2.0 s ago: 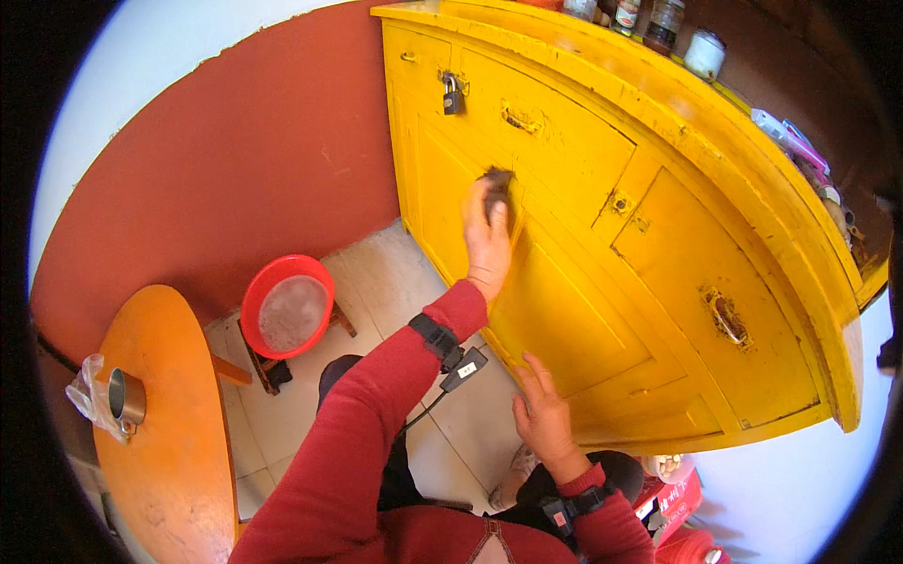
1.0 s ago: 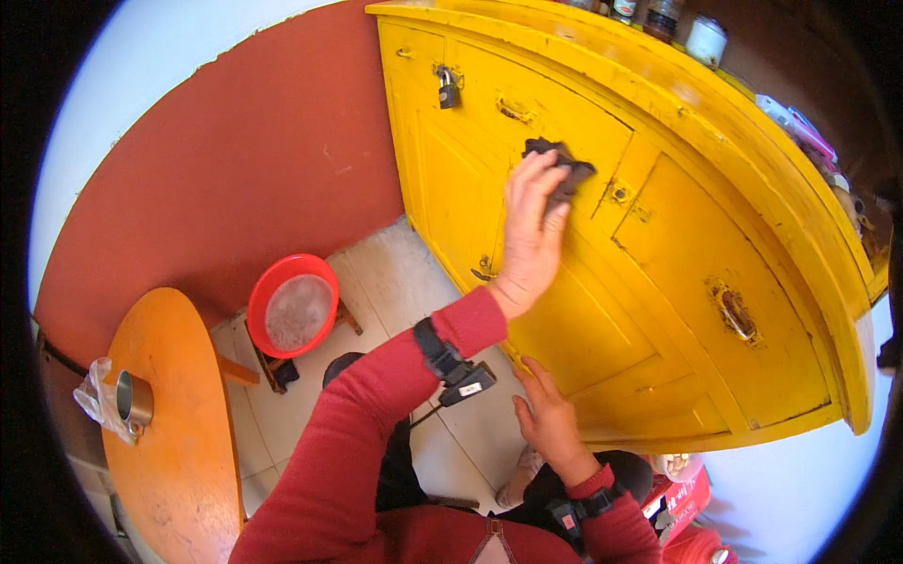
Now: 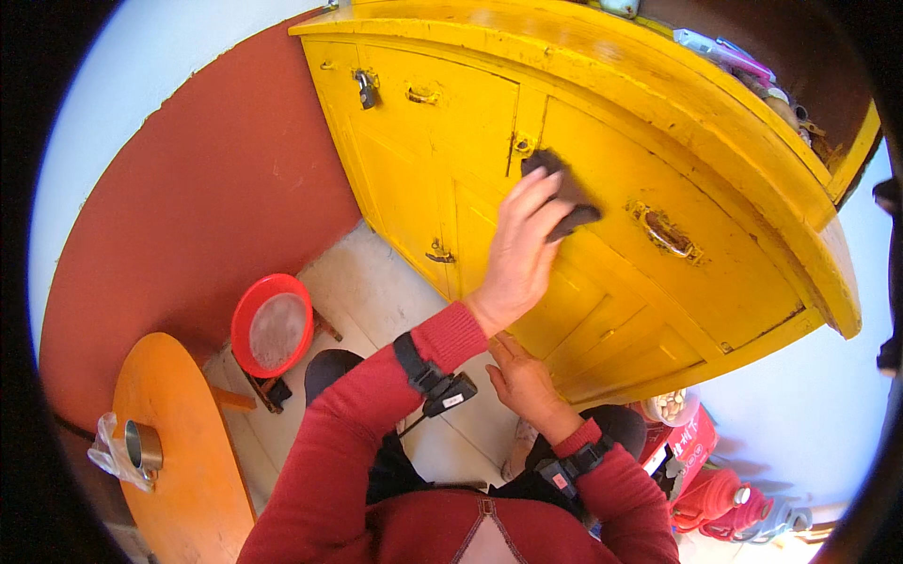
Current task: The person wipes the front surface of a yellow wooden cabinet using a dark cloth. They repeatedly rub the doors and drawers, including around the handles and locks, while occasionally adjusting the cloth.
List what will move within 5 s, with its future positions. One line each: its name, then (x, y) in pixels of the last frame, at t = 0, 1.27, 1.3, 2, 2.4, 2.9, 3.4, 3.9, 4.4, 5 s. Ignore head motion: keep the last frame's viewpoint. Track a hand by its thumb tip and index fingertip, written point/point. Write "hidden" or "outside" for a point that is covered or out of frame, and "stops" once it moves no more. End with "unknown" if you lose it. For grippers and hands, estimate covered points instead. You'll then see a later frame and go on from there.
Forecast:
dark cloth: (563, 193) (533, 119) (554, 123) (744, 313) (761, 312) (589, 210) (707, 220) (545, 107) (389, 67) (460, 131)
left hand: (544, 229)/(555, 196) (566, 165)/(554, 124) (580, 151)/(557, 109) (718, 349)/(742, 337) (749, 367)/(768, 355) (584, 234)/(607, 223) (665, 263)/(694, 258) (537, 139)/(554, 127) (397, 74)/(390, 62) (479, 158)/(458, 135)
right hand: (490, 369)/(485, 342) (486, 382)/(485, 370) (484, 382)/(482, 369) (499, 398)/(496, 372) (492, 395)/(491, 365) (485, 390)/(485, 376) (490, 392)/(489, 377) (493, 392)/(491, 381) (488, 398)/(482, 386) (485, 400)/(481, 388)

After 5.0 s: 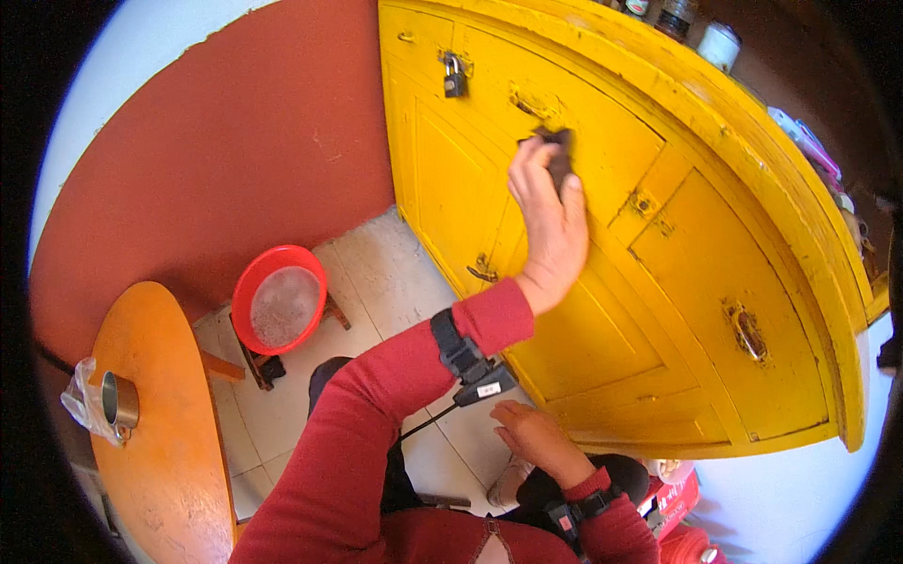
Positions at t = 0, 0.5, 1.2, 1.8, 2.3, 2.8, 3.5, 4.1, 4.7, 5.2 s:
dark cloth: (555, 155) (620, 213) (571, 319) (553, 214) (528, 232) (538, 209) (522, 300) (509, 331) (504, 317) (541, 293)
left hand: (567, 189)/(553, 158) (620, 243)/(634, 219) (547, 305)/(571, 299) (400, 220)/(409, 214) (377, 221)/(383, 214) (382, 219)/(390, 212) (376, 220)/(384, 216) (385, 224)/(395, 224) (396, 224)/(404, 225) (412, 227)/(417, 228)
right hand: (500, 432)/(499, 419) (505, 431)/(504, 418) (550, 345)/(580, 311) (571, 253)/(546, 219) (549, 268)/(534, 247) (548, 251)/(540, 233) (518, 327)/(515, 312) (507, 355)/(504, 341) (507, 344)/(507, 338) (549, 337)/(544, 322)

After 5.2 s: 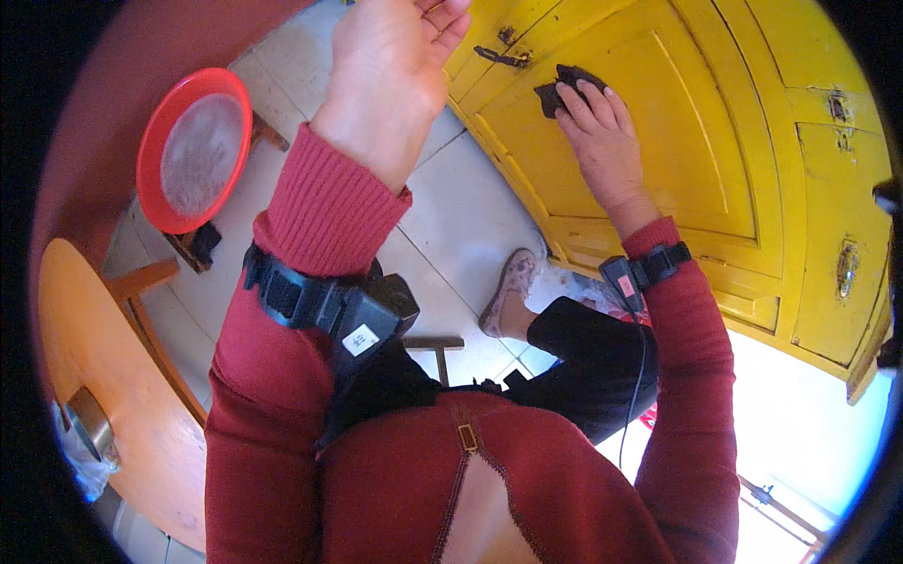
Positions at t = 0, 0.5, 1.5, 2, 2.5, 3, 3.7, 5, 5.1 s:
dark cloth: (569, 90) (532, 79) (596, 221) (578, 218) (544, 218) (523, 239) (530, 218) stops
left hand: outside outside outside outside outside outside outside (481, 9)/(495, 15) (476, 7)/(490, 13)
right hand: (575, 147)/(568, 127) (534, 117)/(528, 100) (598, 253)/(593, 241) (575, 245)/(575, 238) (541, 235)/(540, 228) (525, 225)/(530, 222) (516, 222)/(533, 216) stops

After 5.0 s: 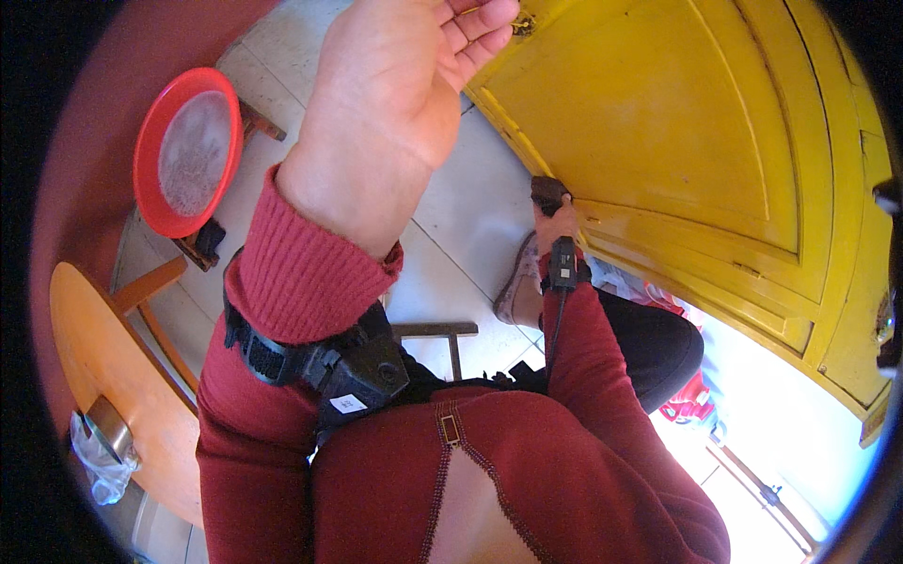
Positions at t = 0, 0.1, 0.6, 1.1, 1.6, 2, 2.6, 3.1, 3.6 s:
dark cloth: (547, 195) (549, 195) (551, 194) (551, 203) (522, 151) (460, 91) (501, 172) (497, 154) (509, 149)
right hand: (532, 202)/(560, 198) (531, 199)/(558, 193) (532, 192)/(545, 187) (540, 199)/(551, 200) (506, 158)/(527, 163) (466, 110)/(465, 101) (514, 171)/(506, 165) (503, 166)/(494, 144) (519, 149)/(514, 131)

